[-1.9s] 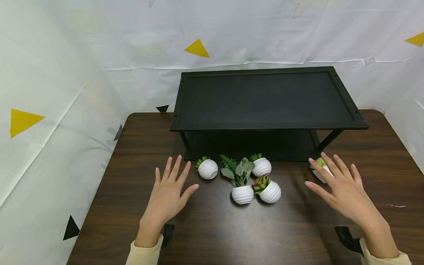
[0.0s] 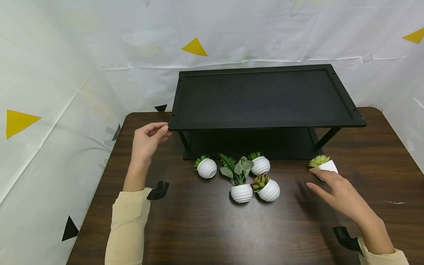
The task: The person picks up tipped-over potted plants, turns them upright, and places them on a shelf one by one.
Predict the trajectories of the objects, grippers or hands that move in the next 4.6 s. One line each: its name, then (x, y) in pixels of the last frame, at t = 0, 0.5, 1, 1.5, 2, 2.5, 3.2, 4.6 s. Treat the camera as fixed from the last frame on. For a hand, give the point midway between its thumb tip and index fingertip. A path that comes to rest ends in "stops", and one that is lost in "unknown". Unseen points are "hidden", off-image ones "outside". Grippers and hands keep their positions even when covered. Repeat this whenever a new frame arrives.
right hand: (306, 176) (308, 174) (322, 168) (328, 165) (323, 165) (322, 163) (320, 162) (322, 165)

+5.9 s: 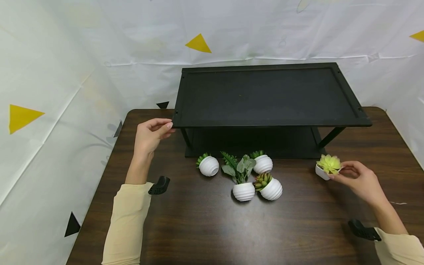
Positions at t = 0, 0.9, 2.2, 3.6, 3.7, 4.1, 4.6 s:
yellow-green succulent in a square white pot: (327, 167) (329, 169) (329, 168) (326, 143) (325, 141) (318, 130) (301, 118)
right hand: (332, 169) (329, 171) (331, 170) (330, 145) (329, 143) (322, 134) (305, 123)

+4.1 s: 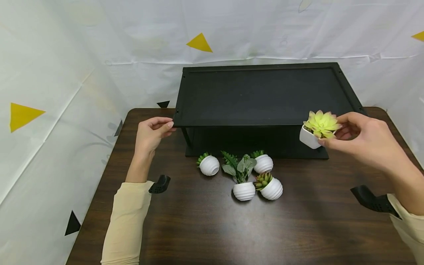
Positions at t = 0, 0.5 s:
yellow-green succulent in a square white pot: (319, 130) (302, 118)
right hand: (323, 134) (306, 123)

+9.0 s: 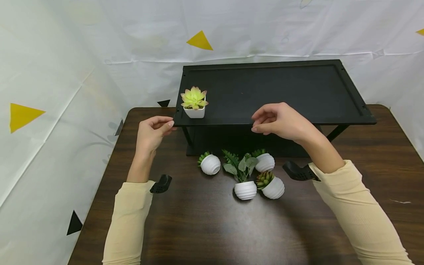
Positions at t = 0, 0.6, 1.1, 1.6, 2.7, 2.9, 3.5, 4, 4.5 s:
reddish succulent in a round ribbed white pot: (270, 185) (270, 185) (270, 185) (270, 185) (270, 184) (269, 184) (270, 185) (271, 186) (279, 183)
right hand: (253, 126) (260, 130) (266, 138) (271, 152) (272, 179) (272, 181) (271, 184) (273, 185) (281, 181)

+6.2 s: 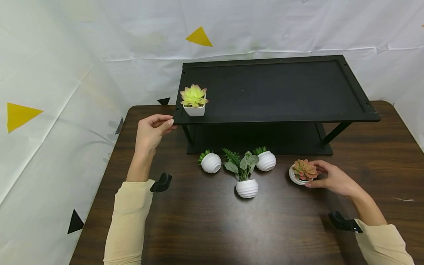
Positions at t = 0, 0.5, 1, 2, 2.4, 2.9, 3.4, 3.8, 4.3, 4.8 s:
reddish succulent in a round ribbed white pot: (303, 172) (303, 172) (301, 171) (302, 170) (304, 170) (307, 168) (307, 164) (301, 156) (292, 146) (285, 135)
right hand: (302, 172) (301, 172) (299, 172) (299, 171) (302, 170) (305, 170) (304, 166) (299, 159) (290, 150) (284, 140)

